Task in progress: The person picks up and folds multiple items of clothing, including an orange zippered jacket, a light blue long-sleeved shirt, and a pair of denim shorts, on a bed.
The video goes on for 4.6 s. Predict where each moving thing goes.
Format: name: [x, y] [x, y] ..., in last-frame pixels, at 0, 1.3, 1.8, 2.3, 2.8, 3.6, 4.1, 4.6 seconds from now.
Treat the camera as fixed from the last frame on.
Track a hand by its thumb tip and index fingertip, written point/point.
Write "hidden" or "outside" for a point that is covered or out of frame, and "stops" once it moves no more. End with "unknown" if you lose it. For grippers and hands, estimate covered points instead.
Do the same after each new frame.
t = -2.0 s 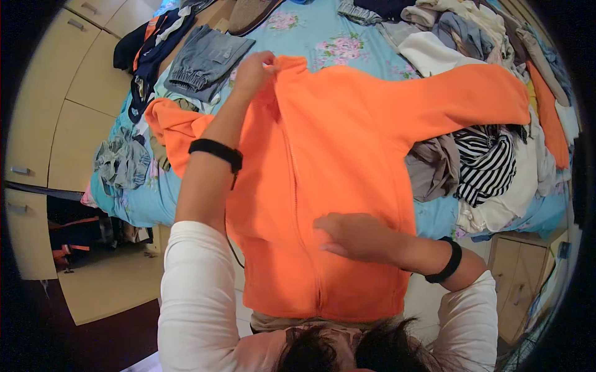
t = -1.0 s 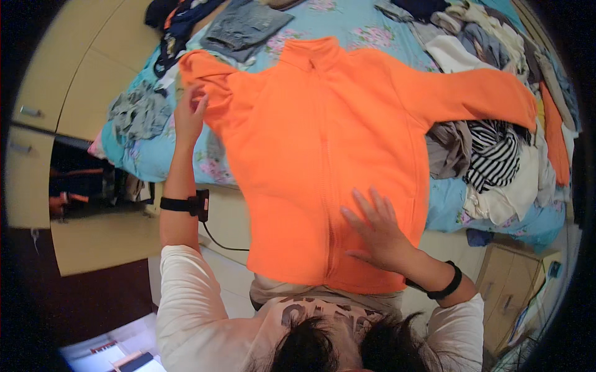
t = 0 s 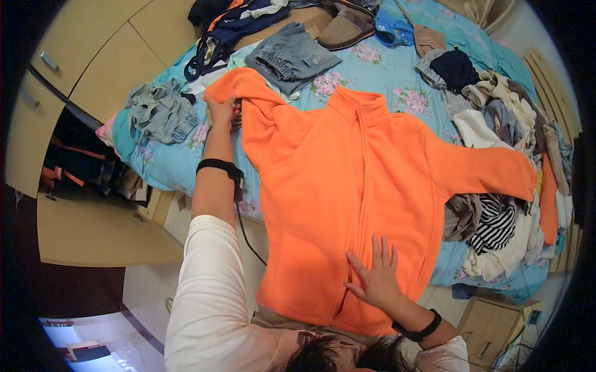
orange zippered fleece jacket: [352, 205] [351, 209] [349, 208] [347, 208] [340, 212] [346, 208] [341, 205] [339, 200]
left hand: [231, 94]/[213, 91] [191, 63]/[190, 54] [168, 151]/[162, 143] [195, 193]/[186, 185] [125, 152]/[120, 143] [194, 192]/[195, 184] [150, 164]/[138, 161] [138, 160]/[143, 160]
right hand: [349, 285]/[351, 254] [353, 281]/[351, 253] [353, 281]/[352, 254] [356, 279]/[356, 251] [360, 278]/[359, 250] [366, 280]/[360, 252] [368, 279]/[361, 253] [371, 279]/[364, 254]

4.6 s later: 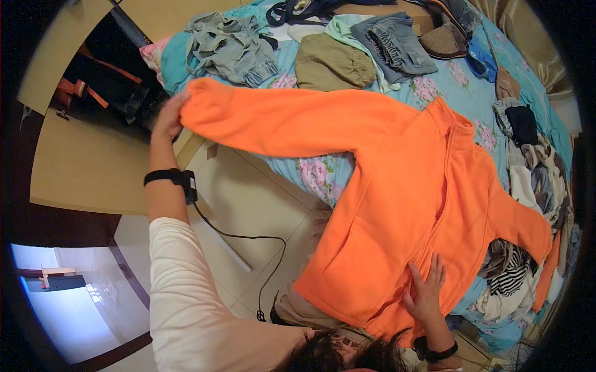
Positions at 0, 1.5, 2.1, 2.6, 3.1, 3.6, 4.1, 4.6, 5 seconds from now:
orange zippered fleece jacket: [417, 209] [412, 210] [420, 217] [428, 233] [416, 219] [414, 215] [428, 221] [404, 211] [425, 220]
left hand: [186, 92]/[192, 94] [195, 130]/[183, 132] [181, 79]/[181, 76] [440, 136]/[451, 105] [358, 142]/[354, 106] [332, 129]/[347, 104] [380, 182]/[406, 151] [387, 194]/[403, 167] [388, 194]/[403, 167]
right hand: [409, 290]/[412, 265] [403, 289]/[410, 265] [401, 285]/[409, 261] [420, 290]/[431, 266] [484, 190]/[483, 186] [483, 190]/[482, 197] [490, 214]/[491, 214] [530, 239]/[523, 236] [543, 206]/[543, 203]

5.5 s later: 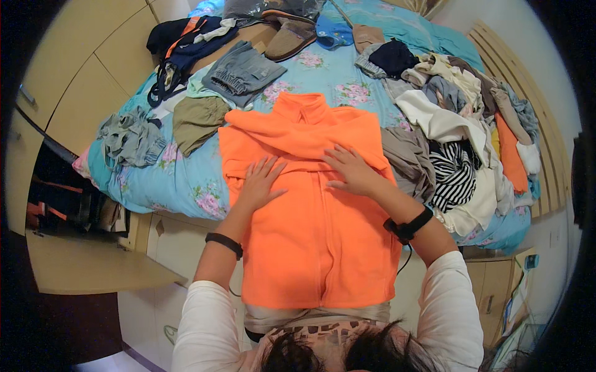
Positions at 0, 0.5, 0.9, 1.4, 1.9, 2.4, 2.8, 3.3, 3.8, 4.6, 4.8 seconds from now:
orange zippered fleece jacket: [315, 195] [307, 195] [309, 193] [308, 194] [315, 167] [318, 187] [316, 217] [317, 219] [315, 225] [317, 223] [319, 208]
left hand: [284, 189]/[281, 165] [235, 119]/[240, 111] [212, 157]/[215, 147] [246, 135]/[244, 123] [243, 86]/[242, 78] [223, 151]/[224, 143] [243, 218]/[244, 212] [252, 232]/[249, 224] [253, 256]/[256, 246] [256, 214]/[268, 193] [240, 164]/[256, 136]
right hand: [331, 184]/[326, 154] [357, 169]/[352, 154] [363, 173]/[356, 161] [367, 127]/[369, 114] [379, 79]/[379, 69] [410, 137]/[413, 128] [401, 207]/[403, 201] [409, 202]/[415, 199] [405, 227]/[410, 219] [375, 196]/[358, 176] [377, 168]/[363, 144]

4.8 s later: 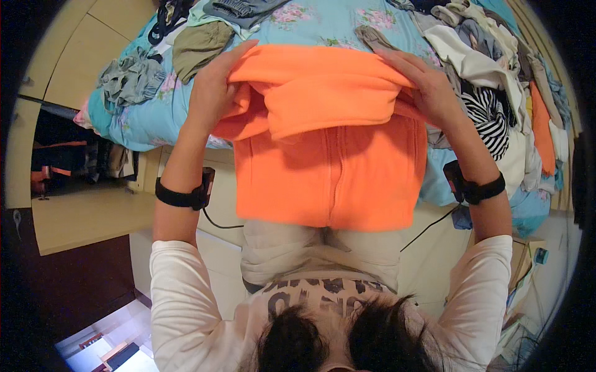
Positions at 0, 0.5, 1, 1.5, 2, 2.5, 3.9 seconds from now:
orange zippered fleece jacket: [326, 130] [322, 141] [328, 121] [329, 128] [325, 144] [322, 147] [322, 149]
left hand: [233, 80]/[250, 48] [270, 123]/[300, 94] [258, 41]/[284, 23] [288, 93]/[300, 58] [278, 156]/[287, 150] [238, 157]/[237, 129] [227, 134]/[213, 122]
right hand: [399, 91]/[382, 56] [397, 109]/[374, 75] [392, 48]/[370, 19] [379, 77]/[374, 55] [387, 155]/[379, 147] [421, 153]/[421, 124] [426, 142]/[436, 123]

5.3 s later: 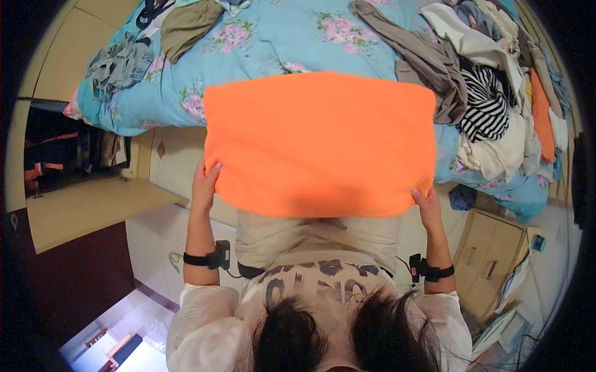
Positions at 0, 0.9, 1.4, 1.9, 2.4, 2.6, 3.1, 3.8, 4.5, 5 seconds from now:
orange zippered fleece jacket: [320, 144] [324, 139] [332, 133] [323, 137] [180, 40] stops
left hand: [217, 163]/[217, 151] [250, 140]/[231, 116] [244, 150]/[253, 146] [225, 167]/[231, 142] [77, 85]/[85, 72] [105, 68]/[91, 65] [246, 65]/[240, 43] [237, 60]/[236, 41] [236, 62]/[234, 43] [236, 64]/[234, 46]
right hand: [412, 190]/[415, 178] [415, 155]/[426, 136] [425, 165]/[413, 160] [436, 164]/[426, 153] [294, 21]/[288, 20] [279, 49]/[287, 40] [408, 108]/[415, 94] [403, 103]/[407, 91] stops

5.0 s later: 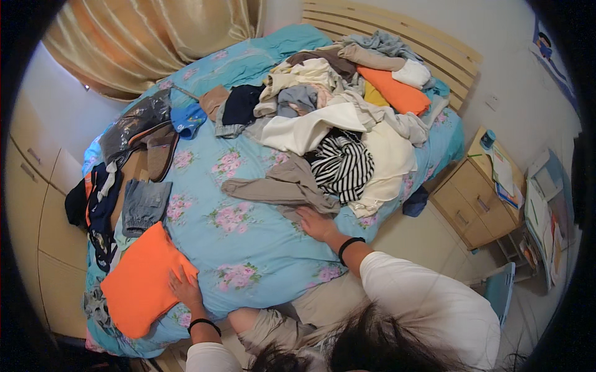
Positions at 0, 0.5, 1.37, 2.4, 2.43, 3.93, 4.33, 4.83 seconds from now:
taupe garment: [290, 188] [290, 188] [290, 188] [316, 150] [330, 139] [357, 111] stops
black and white striped top: [342, 165] [342, 165] [342, 165] [327, 185] [332, 180] [334, 164] stops
light blue-grey shirt: [296, 100] [296, 100] [296, 100] [296, 100] [296, 100] [243, 179] [248, 261] [257, 265]
right hand: [302, 222]/[299, 211] [303, 221]/[299, 209] [305, 221]/[300, 210] [348, 137]/[344, 128] [359, 127]/[356, 119] [260, 233]/[259, 235] [312, 301]/[301, 295] [321, 264]/[313, 249]

